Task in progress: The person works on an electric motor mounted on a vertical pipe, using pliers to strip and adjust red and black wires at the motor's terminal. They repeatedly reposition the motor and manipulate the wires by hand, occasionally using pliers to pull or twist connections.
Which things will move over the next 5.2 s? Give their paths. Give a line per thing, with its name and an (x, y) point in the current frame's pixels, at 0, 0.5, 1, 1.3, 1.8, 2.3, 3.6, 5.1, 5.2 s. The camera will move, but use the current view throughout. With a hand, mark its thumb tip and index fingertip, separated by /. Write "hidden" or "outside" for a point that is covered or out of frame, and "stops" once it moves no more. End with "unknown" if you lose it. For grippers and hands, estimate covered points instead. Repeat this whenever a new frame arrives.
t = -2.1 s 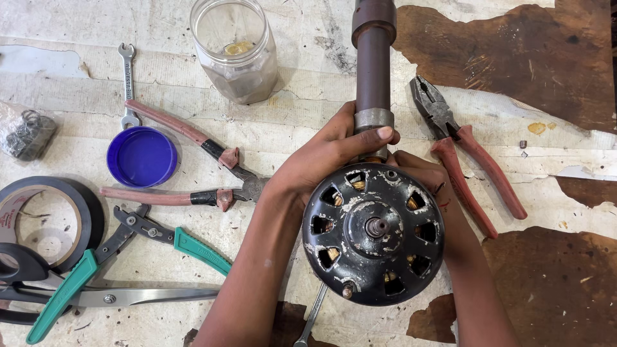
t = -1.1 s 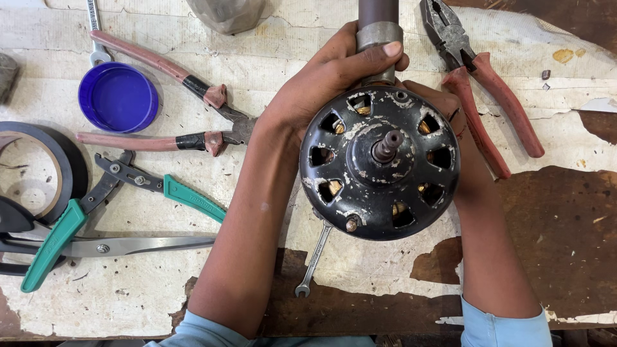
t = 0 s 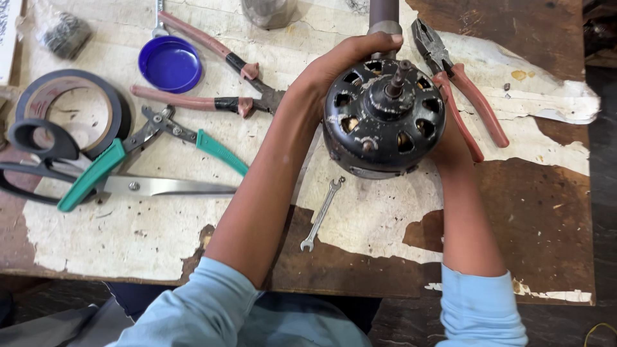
black electric motor on a pipe: (383, 118) (384, 123) (382, 128) (384, 127) (381, 129) (379, 129) (382, 134) (353, 124) (351, 124)
red-handled combination pliers: (447, 73) (447, 73) (447, 73) (447, 73) (447, 73) (447, 73) (447, 73) (423, 87) (426, 85)
left hand: (393, 42)/(394, 57) (395, 60)/(392, 63) (402, 62)/(389, 53) (406, 63)/(391, 61) (403, 58)/(392, 60) (404, 59)/(390, 56) (409, 64)/(364, 74) (377, 38)/(373, 51) (371, 35)/(370, 48)
right hand: (401, 91)/(397, 99) (406, 95)/(401, 100) (407, 102)/(402, 106) (405, 106)/(399, 109) (405, 105)/(399, 107) (404, 111)/(397, 111) (430, 92)/(423, 85) (413, 108)/(420, 83) (416, 109)/(421, 84)

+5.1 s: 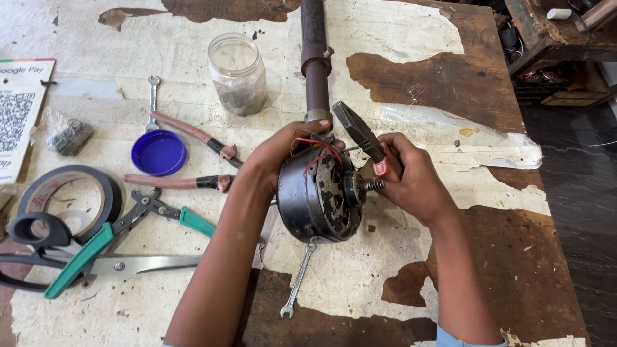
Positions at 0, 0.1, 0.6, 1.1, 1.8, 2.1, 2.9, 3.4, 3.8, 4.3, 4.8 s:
black electric motor on a pipe: (320, 193) (318, 193) (316, 195) (319, 196) (318, 194) (317, 193) (321, 193) (332, 194) (346, 197) (356, 195) (356, 194)
red-handled combination pliers: (378, 154) (378, 155) (367, 165) (369, 159) (364, 163) (360, 163) (374, 145) (369, 142) stops
left hand: (328, 123)/(329, 131) (323, 122)/(326, 129) (323, 124)/(323, 130) (324, 124)/(324, 131) (323, 122)/(325, 129) (323, 121)/(325, 128) (326, 121)/(327, 130) (337, 129)/(341, 134) (347, 125)/(341, 131) (353, 128)/(347, 134) (357, 133)/(358, 143)
right hand: (369, 175)/(372, 153) (371, 175)/(372, 154) (361, 187)/(362, 154) (359, 181)/(362, 153) (362, 187)/(361, 158) (361, 189)/(360, 154) (386, 148)/(400, 128) (362, 154)/(360, 151) (375, 157)/(372, 156) (378, 153)/(374, 158) (380, 144)/(376, 160)

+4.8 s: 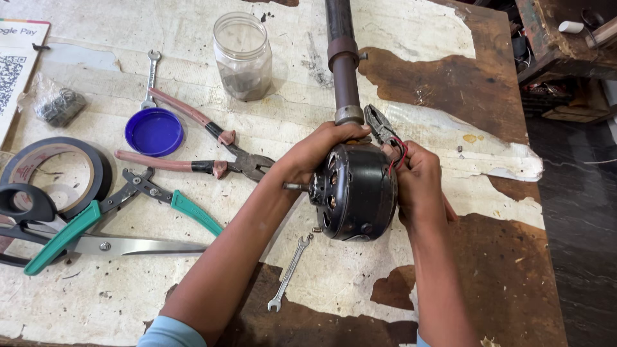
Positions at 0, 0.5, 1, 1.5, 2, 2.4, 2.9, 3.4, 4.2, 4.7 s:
black electric motor on a pipe: (357, 192) (352, 190) (334, 182) (326, 178) (313, 167) (311, 170) (314, 173) (316, 174) (327, 164) (337, 166)
red-handled combination pliers: (390, 141) (390, 141) (437, 140) (409, 131) (412, 124) (379, 143) (387, 153) (385, 152) (386, 141) (411, 133)
long thin metal bolt: (350, 145) (350, 145) (350, 145) (350, 145) (350, 145) (348, 117) (352, 123) (346, 121) (357, 109) (387, 105)
left hand: (363, 130)/(363, 140) (360, 123)/(362, 134) (334, 104)/(345, 116) (326, 94)/(346, 102) (313, 89)/(338, 96) (318, 91)/(338, 97) (321, 91)/(344, 100) (322, 95)/(341, 103) (317, 92)/(343, 97) (335, 92)/(355, 92)
right hand: (387, 143)/(381, 158) (393, 148)/(433, 130) (420, 156)/(414, 145) (394, 181)/(390, 152) (400, 178)/(397, 137) (395, 184)/(379, 156) (402, 180)/(393, 149) (402, 178)/(387, 143) (395, 171)/(383, 148) (402, 167)/(401, 141)

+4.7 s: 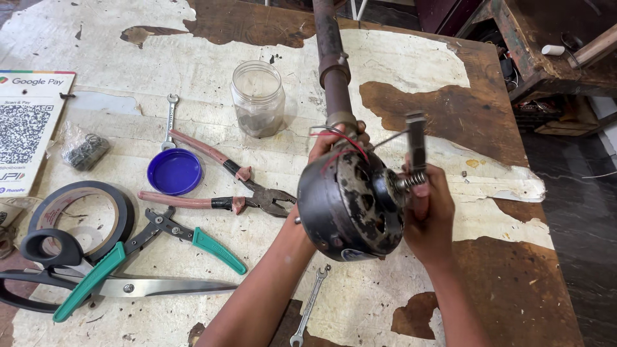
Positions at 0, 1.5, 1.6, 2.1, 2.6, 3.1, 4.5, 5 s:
black electric motor on a pipe: (350, 202) (358, 223) (362, 224) (365, 223) (358, 222) (358, 222) (355, 217) (371, 222)
long thin metal bolt: (389, 139) (381, 165) (390, 169) (423, 148) (351, 139) (318, 142) (301, 172) (324, 182)
left hand: (339, 128)/(358, 128) (360, 157)/(361, 164) (363, 157)/(361, 165) (369, 166)/(363, 163) (337, 118)/(334, 127) (318, 149)/(314, 161) (319, 177)/(317, 183) (333, 182)/(327, 187)
right hand: (409, 195)/(405, 171) (393, 178)/(394, 160) (397, 182)/(395, 171) (453, 154)/(462, 136) (362, 147)/(362, 129) (342, 168)/(369, 118) (409, 125)/(374, 138) (364, 164)/(365, 149)

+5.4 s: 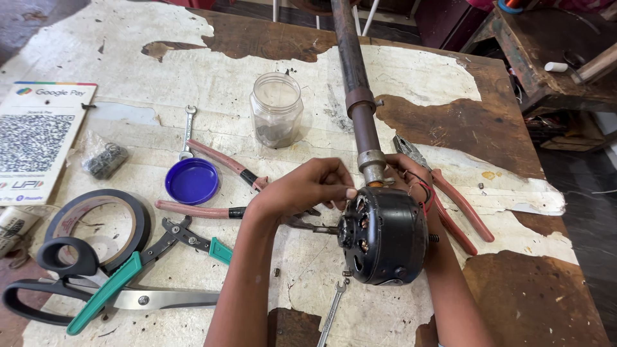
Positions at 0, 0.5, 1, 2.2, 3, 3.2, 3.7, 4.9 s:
black electric motor on a pipe: (386, 236) (390, 246) (362, 290) (388, 243) (421, 238) (426, 233) (415, 237) (430, 237)
left hand: (357, 191)/(352, 190) (351, 200)/(346, 203) (304, 226)/(306, 219) (361, 192)/(352, 211) (370, 212)/(376, 214) (372, 207)/(372, 209) (372, 216)/(377, 204) (380, 216)/(386, 211)
right hand: (381, 168)/(375, 163) (477, 124)/(472, 119) (547, 116)/(539, 111) (381, 164)/(356, 166) (415, 179)/(388, 169) (432, 185)/(400, 158) (435, 203)/(402, 175) (448, 208)/(413, 183)

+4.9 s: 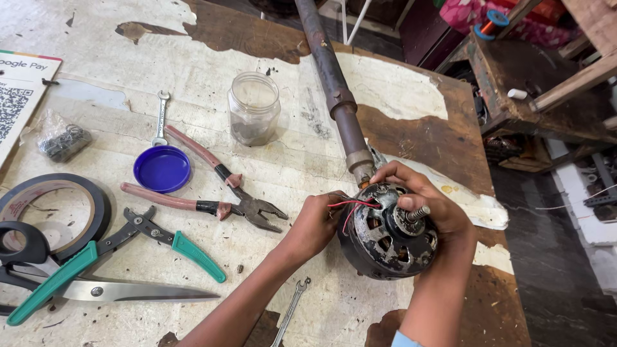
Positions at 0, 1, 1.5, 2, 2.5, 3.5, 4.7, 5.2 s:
right hand: (402, 203)/(375, 180) (413, 190)/(376, 175) (413, 187)/(376, 173) (415, 188)/(378, 173) (411, 194)/(376, 174) (412, 192)/(376, 173) (420, 189)/(381, 172) (417, 188)/(379, 173)

